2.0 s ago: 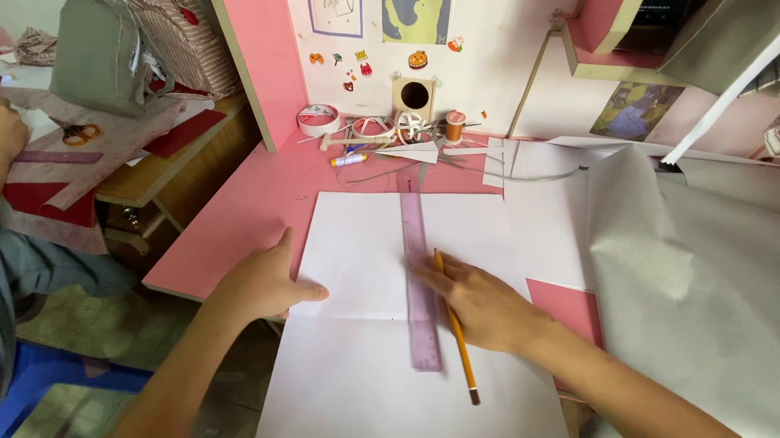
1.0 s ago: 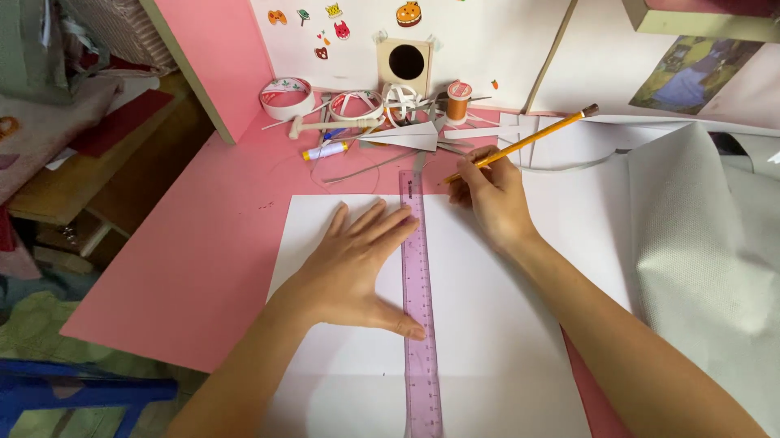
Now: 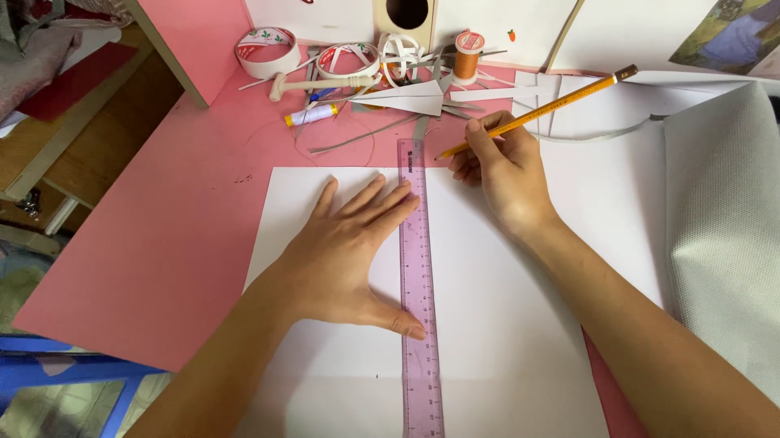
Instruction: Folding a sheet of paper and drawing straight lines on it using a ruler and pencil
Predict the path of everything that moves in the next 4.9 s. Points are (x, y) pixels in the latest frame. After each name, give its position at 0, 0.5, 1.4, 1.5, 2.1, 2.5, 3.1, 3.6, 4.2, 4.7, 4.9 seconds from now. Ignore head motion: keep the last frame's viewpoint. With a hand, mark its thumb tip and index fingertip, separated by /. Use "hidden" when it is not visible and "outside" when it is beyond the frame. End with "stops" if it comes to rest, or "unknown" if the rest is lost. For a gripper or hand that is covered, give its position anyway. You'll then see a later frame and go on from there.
yellow pencil: (535, 114) (533, 115) (518, 126) (517, 126) (515, 127) (515, 127) (513, 127) (515, 136) (532, 306) stops
right hand: (472, 119)/(475, 139) (469, 123)/(467, 143) (452, 138)/(451, 154) (453, 138)/(452, 154) (449, 141)/(450, 156) (449, 141)/(451, 157) (447, 143)/(449, 160) (446, 144)/(449, 162) (466, 346)/(459, 366) (463, 348)/(461, 376) (462, 347)/(460, 376)

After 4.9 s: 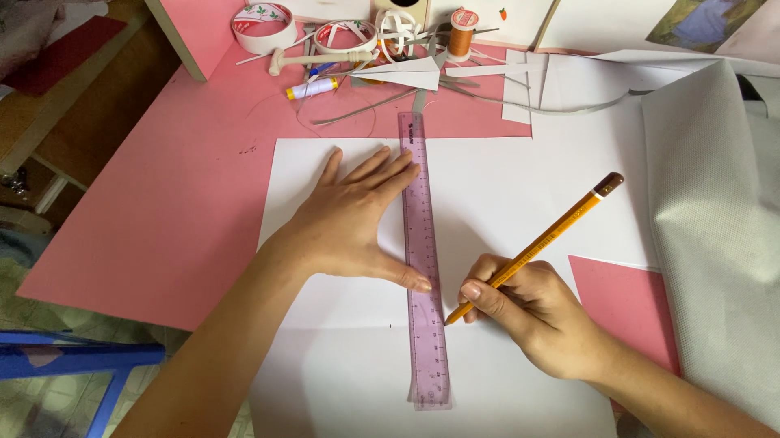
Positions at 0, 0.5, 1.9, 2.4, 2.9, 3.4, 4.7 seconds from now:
transparent pink ruler: (422, 252) (421, 252) (418, 254) (420, 254) (421, 253) (390, 256) (368, 253)
yellow pencil: (534, 251) (527, 247) (494, 88) (508, 172) (497, 228) (568, 212) (506, 123)
left hand: (425, 294)/(415, 166) (424, 294)/(417, 165) (426, 291)/(414, 162) (425, 292)/(415, 164) (424, 293)/(416, 166) (396, 303)/(388, 172) (377, 294)/(361, 161)
right hand: (470, 288)/(467, 317) (467, 286)/(465, 307) (446, 101)/(445, 128) (452, 201)/(453, 231) (451, 265)/(460, 302) (500, 212)/(477, 231) (456, 111)/(438, 124)

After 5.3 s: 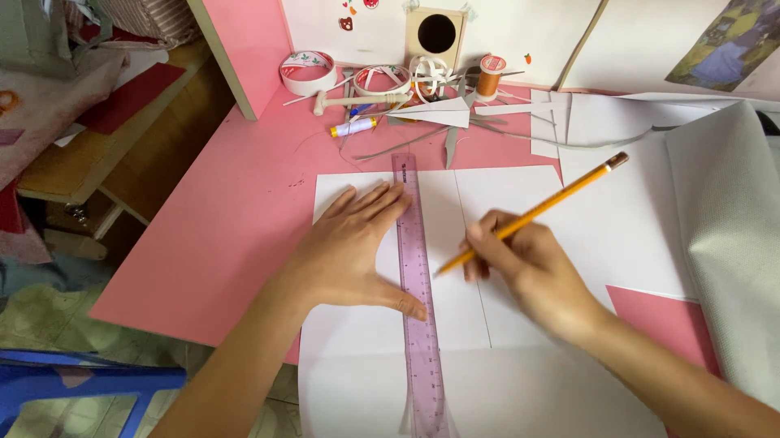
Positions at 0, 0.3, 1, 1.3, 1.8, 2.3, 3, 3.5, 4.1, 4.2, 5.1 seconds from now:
yellow pencil: (531, 215) (526, 278) (521, 281) (522, 281) (524, 282) (545, 191) (489, 142) (490, 141) (490, 141) (488, 142) (459, 105)
right hand: (468, 224)/(461, 252) (466, 303)/(469, 340) (463, 309)/(475, 345) (463, 308)/(475, 344) (465, 308)/(475, 346) (481, 196)/(483, 219) (441, 145)/(439, 165) (444, 145)/(441, 164) (442, 145)/(440, 167) (440, 147)/(440, 171) (422, 133)/(433, 155)

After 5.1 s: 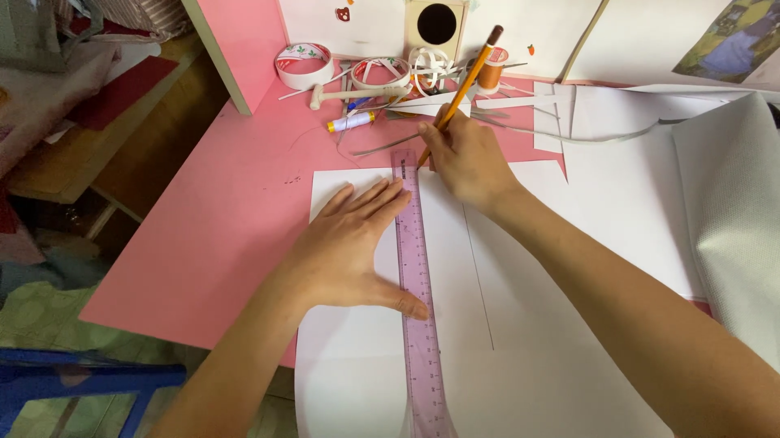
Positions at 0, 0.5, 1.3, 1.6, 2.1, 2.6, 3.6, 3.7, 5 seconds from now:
transparent pink ruler: (416, 286) (415, 288) (416, 287) (417, 290) (415, 290) (410, 301) (394, 316) (392, 299) (426, 305)
yellow pencil: (461, 96) (454, 154) (461, 247) (472, 160) (479, 119) (643, 267) (653, 258) (645, 222) (574, 193)
creased white paper sheet: (463, 350) (463, 350) (463, 350) (463, 350) (463, 350) (463, 350) (458, 359) (465, 327) (460, 186)
left hand: (427, 319)/(408, 190) (425, 319)/(406, 191) (426, 318)/(407, 192) (425, 317)/(407, 192) (424, 319)/(406, 190) (401, 289)/(390, 226) (398, 331)/(375, 256) (413, 339)/(399, 248) (443, 348)/(436, 214)
right hand: (422, 125)/(434, 149) (420, 194)/(439, 224) (430, 283)/(448, 316) (431, 190)/(445, 219) (437, 127)/(436, 146) (601, 230)/(574, 219) (571, 235)/(632, 247) (573, 191)/(626, 201) (567, 139)/(522, 151)

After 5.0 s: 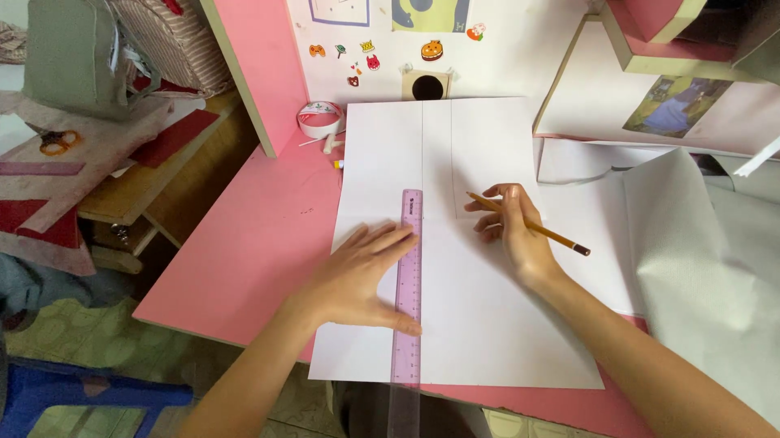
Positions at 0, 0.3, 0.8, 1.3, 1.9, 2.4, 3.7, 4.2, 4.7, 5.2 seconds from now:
yellow pencil: (528, 224) (535, 214) (535, 217) (534, 219) (535, 219) (534, 219) (517, 327) (516, 324) (517, 322) (507, 311)
right hand: (518, 182)/(489, 191) (500, 182)/(489, 193) (492, 189)/(486, 205) (491, 191)/(484, 207) (490, 191)/(484, 207) (489, 193)/(483, 208) (433, 337)/(477, 352) (434, 332)/(476, 351) (434, 331)/(475, 352) (429, 323)/(473, 341)

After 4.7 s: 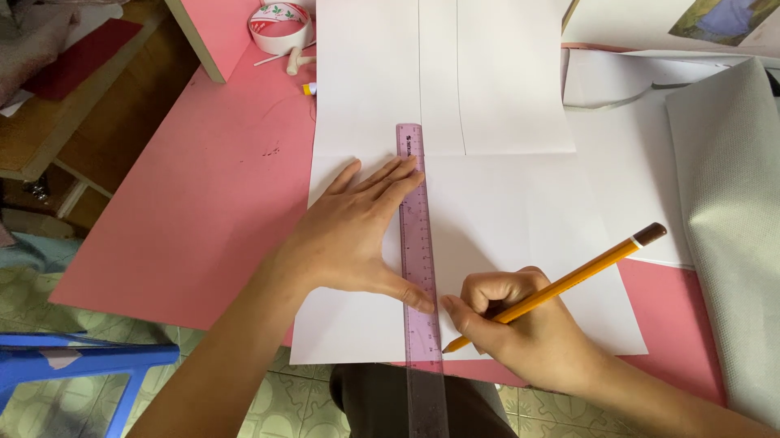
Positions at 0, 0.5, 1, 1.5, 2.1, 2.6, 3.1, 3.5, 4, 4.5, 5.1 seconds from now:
yellow pencil: (553, 291) (541, 277) (507, 157) (515, 126) (510, 124) (510, 123) (508, 121) (517, 129) (512, 134) (528, 174) (510, 137)
right hand: (444, 303)/(498, 329) (437, 293)/(496, 316) (434, 177)/(471, 208) (437, 108)/(452, 152) (438, 111)/(445, 154) (442, 113)/(449, 155) (438, 110)/(450, 153) (439, 126)/(459, 148) (439, 134)/(458, 156) (443, 184)/(475, 205) (437, 127)/(455, 153)

